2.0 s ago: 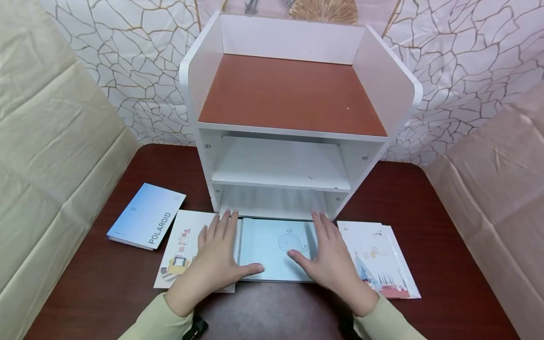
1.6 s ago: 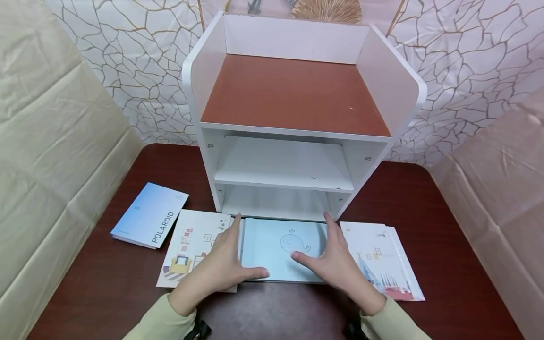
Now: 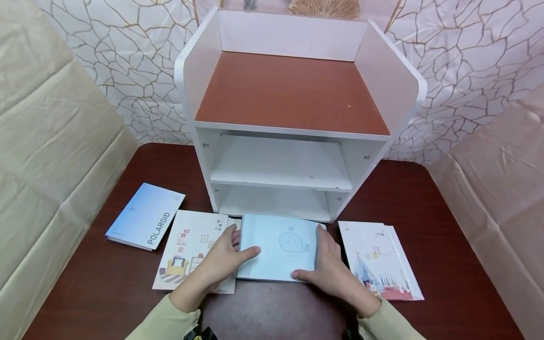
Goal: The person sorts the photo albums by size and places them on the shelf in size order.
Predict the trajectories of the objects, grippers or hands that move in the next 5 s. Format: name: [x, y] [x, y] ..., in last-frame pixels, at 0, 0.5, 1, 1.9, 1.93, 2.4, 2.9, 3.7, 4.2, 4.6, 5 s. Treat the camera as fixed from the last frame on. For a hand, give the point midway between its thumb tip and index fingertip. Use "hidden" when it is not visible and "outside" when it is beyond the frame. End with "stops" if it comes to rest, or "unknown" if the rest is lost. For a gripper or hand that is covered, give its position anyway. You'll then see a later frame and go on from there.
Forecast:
light blue whale photo album: [279, 247] [279, 249] [279, 249] [278, 238] [278, 238] [281, 239] [284, 236] [294, 184] [298, 167] [301, 163] [295, 145]
left hand: [253, 232] [260, 239] [257, 235] [246, 227] [246, 227] [247, 227] [244, 223] [244, 201] [245, 187] [244, 186] [238, 172]
right hand: [311, 246] [311, 247] [318, 234] [320, 233] [320, 233] [324, 236] [329, 232] [354, 189] [352, 174] [360, 179] [366, 176]

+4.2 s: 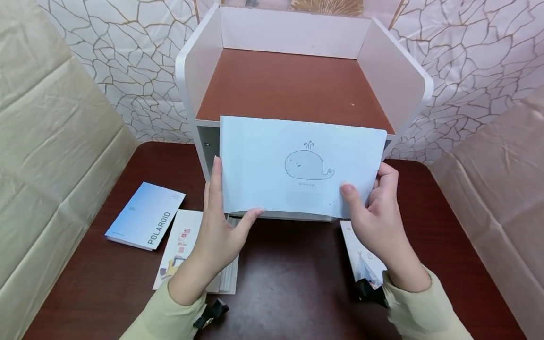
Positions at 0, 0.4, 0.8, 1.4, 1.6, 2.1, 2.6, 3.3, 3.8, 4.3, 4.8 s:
light blue whale photo album: [301, 167] [304, 163] [298, 144] [300, 121] [300, 115] [300, 102] [299, 94] stops
left hand: [247, 187] [246, 186] [240, 172] [241, 142] [242, 133] [245, 117] [243, 109] [237, 122] [224, 174] [215, 214] [204, 227]
right hand: [356, 174] [364, 180] [371, 177] [377, 150] [374, 140] [370, 127] [368, 121] [374, 125] [331, 185] [294, 212] [273, 231]

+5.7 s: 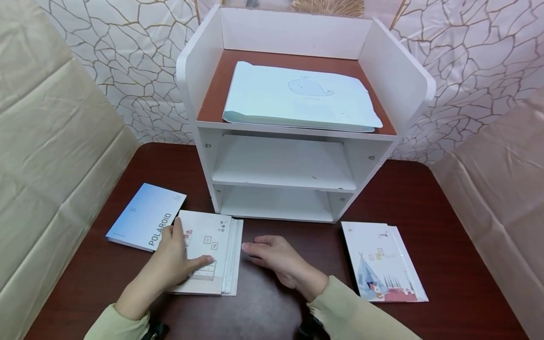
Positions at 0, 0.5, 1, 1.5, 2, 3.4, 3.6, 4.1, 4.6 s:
white album with yellow armchair illustration: [204, 252] [214, 257] [243, 263] [262, 249] [274, 224] [256, 194] [256, 192] [255, 185] [253, 175]
left hand: [201, 235] [207, 238] [226, 242] [240, 233] [258, 234] [244, 210] [242, 206] [239, 199] [239, 192]
right hand: [255, 241] [258, 243] [264, 242] [282, 228] [299, 208] [286, 221] [285, 221] [283, 212] [281, 203]

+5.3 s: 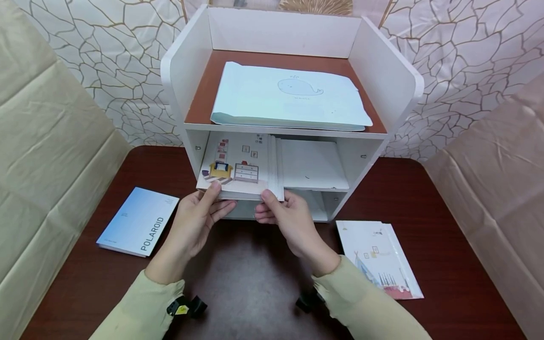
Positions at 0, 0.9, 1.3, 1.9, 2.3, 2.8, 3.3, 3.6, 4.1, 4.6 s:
white album with teepee illustration: [378, 259] [378, 259] [378, 259] [378, 259] [378, 259] [378, 259] [366, 260] [367, 261] stops
left hand: [227, 180] [230, 184] [252, 206] [305, 238] [331, 251] [353, 262] [357, 266] [359, 269] [355, 272] [347, 270]
right hand: [268, 195] [271, 194] [301, 213] [355, 230] [378, 233] [391, 239] [396, 241] [397, 243] [395, 245] unknown

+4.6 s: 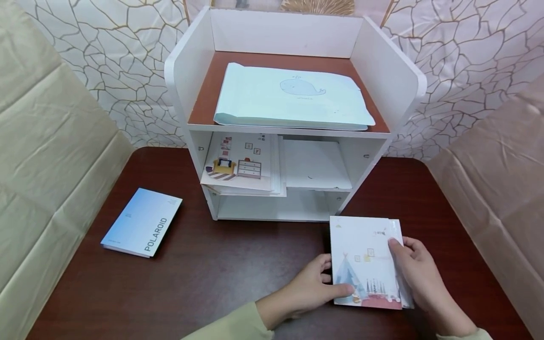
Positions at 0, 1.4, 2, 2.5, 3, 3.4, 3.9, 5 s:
white album with teepee illustration: [369, 262] [313, 226] [308, 206] [316, 193] [317, 191] [316, 184] [314, 172] [311, 164]
left hand: [350, 270] [306, 229] [301, 208] [310, 217] [310, 218] [308, 209] [306, 196] [303, 186]

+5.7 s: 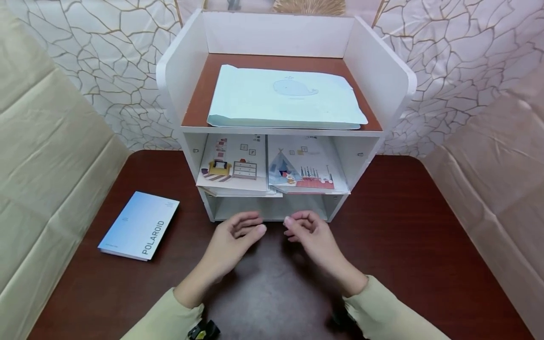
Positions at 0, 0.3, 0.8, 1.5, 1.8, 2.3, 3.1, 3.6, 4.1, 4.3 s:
blue Polaroid photo album: [139, 225] [139, 225] [139, 225] [145, 225] [152, 229] [160, 231] [168, 240] [182, 254] [203, 262] [216, 258]
left hand: [267, 220] [238, 225] [180, 204] [149, 219] [153, 227] [157, 225] [158, 237] [174, 243] [190, 251] [203, 246]
right hand: [293, 218] [269, 223] [222, 223] [189, 232] [185, 233] [186, 234] [200, 236] [216, 240] [230, 246] [241, 243]

